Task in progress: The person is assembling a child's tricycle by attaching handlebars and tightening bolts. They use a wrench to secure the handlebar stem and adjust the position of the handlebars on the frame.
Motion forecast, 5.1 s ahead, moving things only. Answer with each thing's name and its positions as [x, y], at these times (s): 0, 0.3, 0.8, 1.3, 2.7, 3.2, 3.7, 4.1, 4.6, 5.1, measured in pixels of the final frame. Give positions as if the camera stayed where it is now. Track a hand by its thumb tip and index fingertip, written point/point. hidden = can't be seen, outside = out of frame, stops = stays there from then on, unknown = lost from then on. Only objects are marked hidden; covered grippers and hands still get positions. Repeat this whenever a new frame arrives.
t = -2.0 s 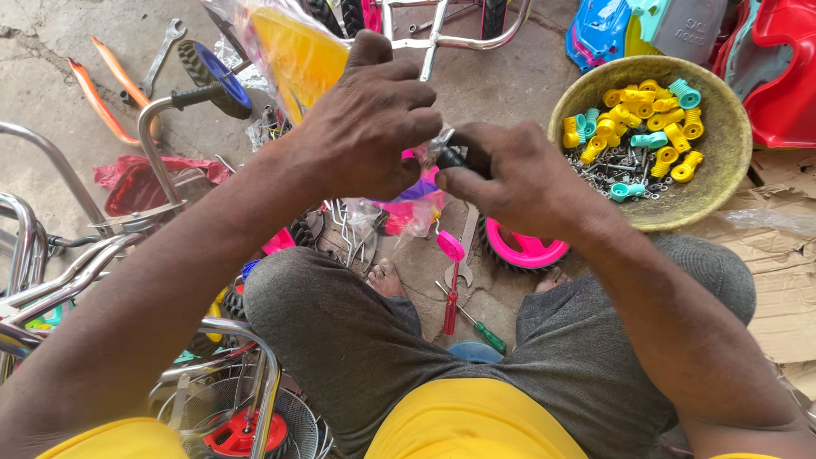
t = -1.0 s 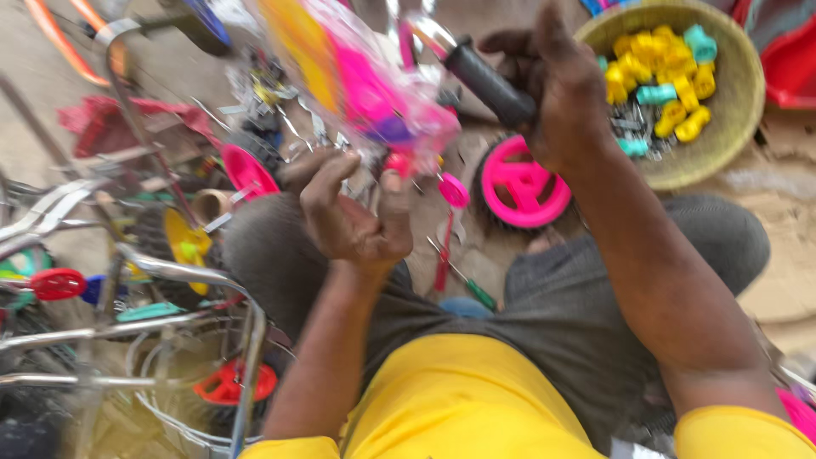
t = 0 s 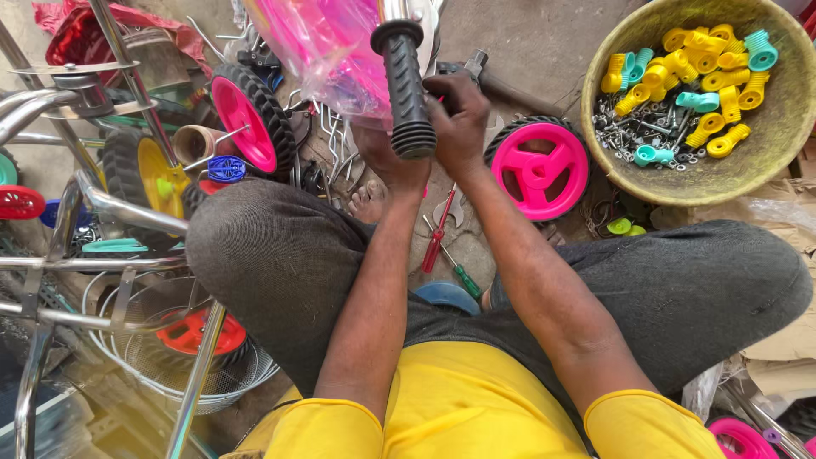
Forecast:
chrome tricycle with plastic-wrapped pink front panel: [376, 57] [384, 47] [399, 50] [381, 54] [384, 116] [396, 107] [412, 95] [391, 30] [390, 20] [363, 29]
left hand: [418, 112]/[397, 116] [413, 105]/[403, 108] [413, 96]/[391, 110] [381, 108]/[367, 108] [356, 100]/[357, 97] unknown
right hand: [430, 100]/[430, 89] [420, 109]/[419, 95] [421, 105]/[422, 87] [404, 96]/[399, 73] unknown

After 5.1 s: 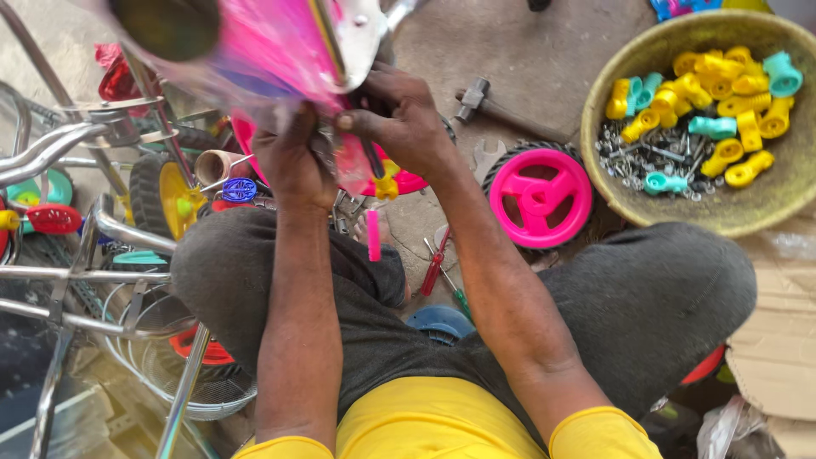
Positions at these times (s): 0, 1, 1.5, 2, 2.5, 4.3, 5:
chrome tricycle with plastic-wrapped pink front panel: [338, 64] [337, 67] [333, 79] [300, 76] [307, 97] [357, 176] [301, 83]
left hand: [302, 105]/[296, 101] [312, 115]/[309, 108] [334, 127]/[322, 111] [297, 115]/[249, 104] [289, 112]/[272, 114] [312, 124]/[307, 132] [265, 110]/[264, 118]
right hand: [341, 123]/[338, 97] [330, 136]/[336, 108] [330, 121]/[331, 103] [329, 104]/[326, 113] [313, 102]/[325, 119] [333, 106]/[339, 116] [301, 117]/[291, 112]

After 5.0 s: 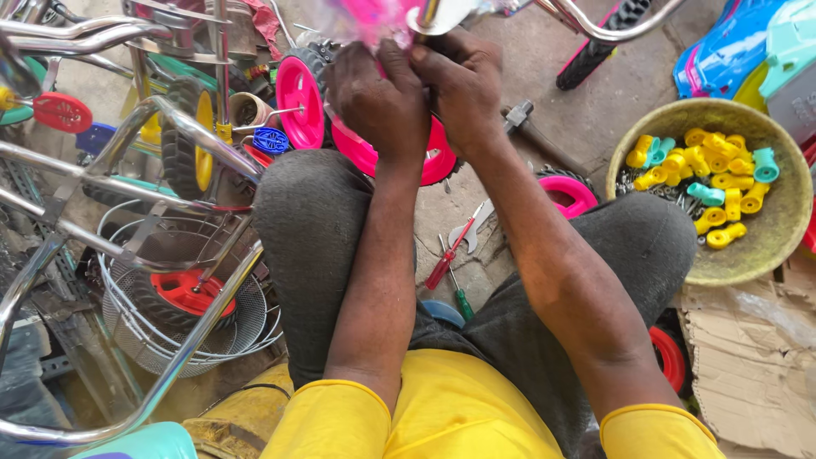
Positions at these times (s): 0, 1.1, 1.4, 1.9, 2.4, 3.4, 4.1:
chrome tricycle with plastic-wrapped pink front panel: [427, 19] [420, 12] [419, 12] [434, 30] [440, 24] [455, 26] outside
left hand: [385, 33]/[371, 43] [394, 30]/[374, 36] [395, 33]/[375, 36] [414, 62]/[399, 66] [409, 78]/[389, 64] [425, 72]/[413, 40] [432, 49]/[386, 26]
right hand: [418, 49]/[408, 43] [418, 56]/[409, 49] [415, 62]/[407, 55] [426, 75]/[416, 73] [424, 73]/[417, 62] [438, 65]/[430, 69] [511, 28]/[505, 21]

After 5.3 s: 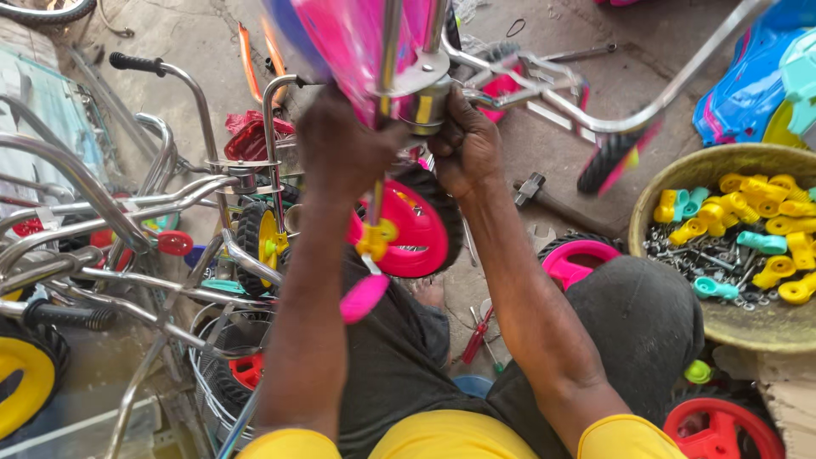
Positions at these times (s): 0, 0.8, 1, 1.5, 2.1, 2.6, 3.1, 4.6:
chrome tricycle with plastic-wrapped pink front panel: [414, 89] [437, 95] [439, 91] [436, 89] [449, 103] [459, 150] [465, 149] [466, 154]
left hand: [399, 118]/[367, 89] [385, 100]/[368, 90] [379, 104]/[365, 113] [394, 107]/[384, 105] [395, 121]/[395, 140] [424, 186]/[424, 195] [429, 189]/[417, 189] [430, 201]/[445, 199]
right hand: [465, 91]/[458, 97] [478, 95]/[472, 104] [479, 94]/[471, 106] [474, 97]/[458, 103] [485, 103]/[480, 111] [515, 175]/[519, 187] [522, 249]/[519, 246] [445, 190]/[455, 164]

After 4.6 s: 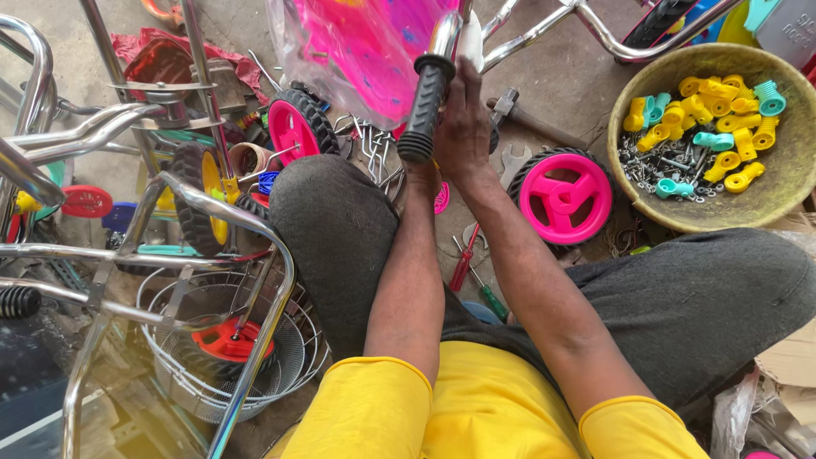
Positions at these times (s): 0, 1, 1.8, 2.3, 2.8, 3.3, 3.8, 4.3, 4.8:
chrome tricycle with plastic-wrapped pink front panel: [453, 64] [467, 67] [479, 35] [523, 20] [543, 28] [536, 38] [539, 44] [551, 55] [532, 37]
left hand: [408, 126]/[424, 123] [428, 134]/[443, 125] [433, 75]/[454, 93] [477, 72]/[492, 79] [492, 93]/[516, 97] [485, 109]/[505, 101] [507, 115]/[518, 102] [522, 119]/[527, 115] [489, 100]/[494, 117]
right hand: [441, 104]/[453, 70] [447, 108]/[466, 79] [457, 105]/[483, 73] [497, 68]/[524, 47] [510, 64]/[582, 31] [504, 59]/[562, 32] [503, 69]/[558, 45] [510, 81]/[587, 37] [579, 144]/[573, 154]

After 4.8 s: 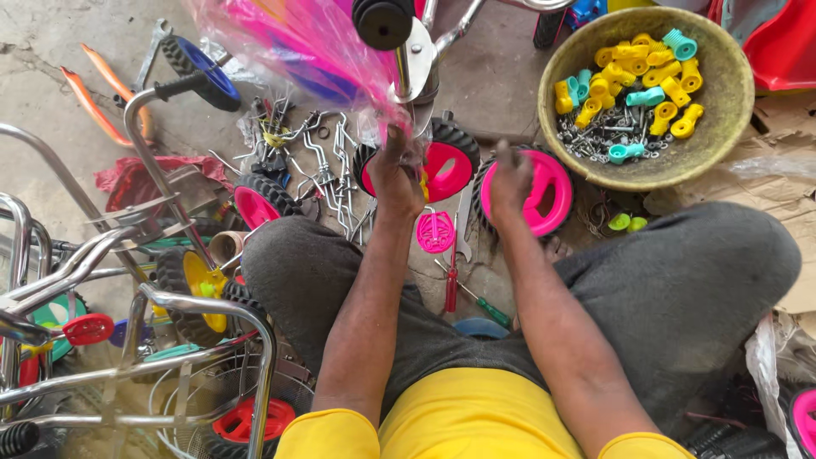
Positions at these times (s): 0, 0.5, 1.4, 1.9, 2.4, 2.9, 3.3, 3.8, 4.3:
chrome tricycle with plastic-wrapped pink front panel: [408, 70] [377, 82] [356, 107] [347, 110] [362, 112] [358, 111] [357, 114] [345, 113] [310, 44]
left hand: [391, 134]/[406, 146] [367, 140]/[380, 147] [371, 153]/[362, 147] [286, 161]/[292, 155] [360, 149]/[333, 162] [329, 162]/[332, 163] [368, 140]/[329, 141] [352, 144]/[330, 150] [304, 85]/[262, 71]
right hand: [501, 140]/[503, 149] [454, 131]/[455, 123] [398, 128]/[410, 121] [372, 152]/[384, 140] [360, 172]/[363, 158] [363, 167]/[369, 153] [378, 152]/[376, 137] [408, 65]/[386, 78] [379, 34]/[354, 25]

